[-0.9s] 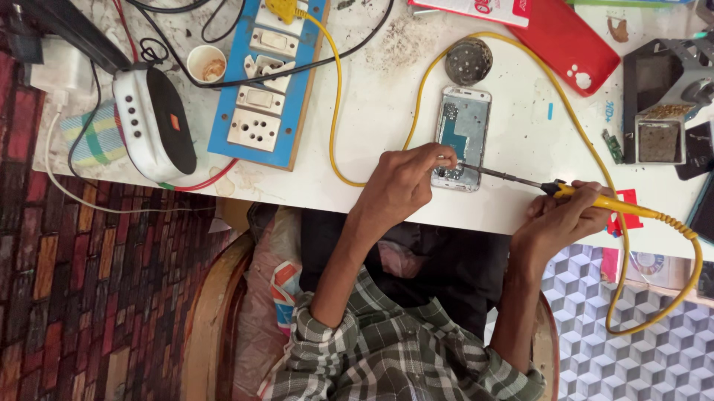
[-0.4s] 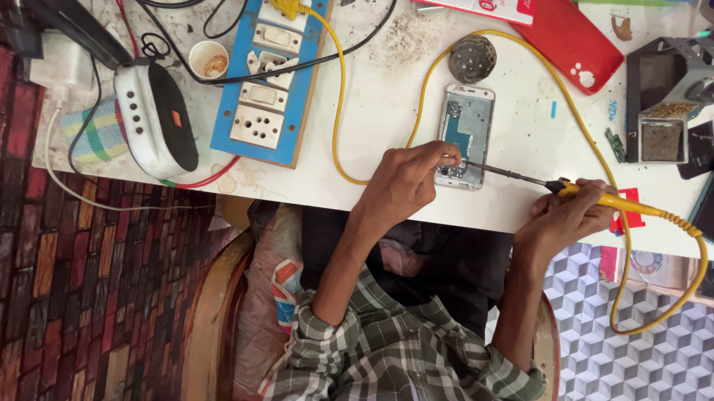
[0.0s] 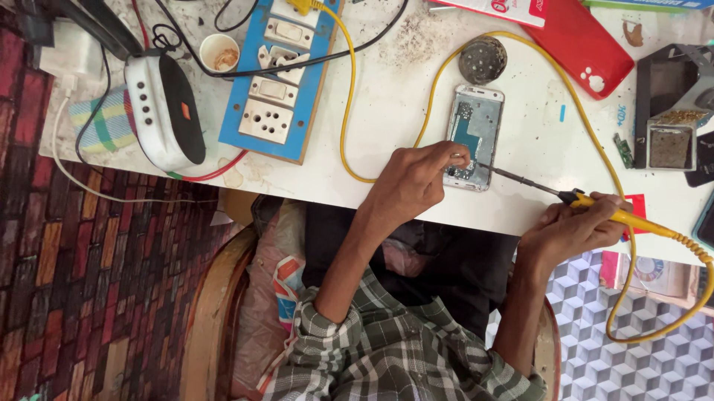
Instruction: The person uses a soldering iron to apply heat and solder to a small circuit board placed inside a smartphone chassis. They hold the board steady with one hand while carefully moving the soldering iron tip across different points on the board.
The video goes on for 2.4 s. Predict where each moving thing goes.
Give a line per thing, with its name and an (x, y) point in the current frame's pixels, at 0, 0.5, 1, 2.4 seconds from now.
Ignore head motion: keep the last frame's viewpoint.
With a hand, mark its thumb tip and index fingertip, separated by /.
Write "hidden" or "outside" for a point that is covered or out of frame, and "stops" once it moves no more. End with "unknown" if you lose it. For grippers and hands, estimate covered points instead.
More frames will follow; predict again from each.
right hand: (632, 196)/(610, 200) (621, 192)/(594, 199) (620, 195)/(595, 202) (613, 190)/(591, 197)

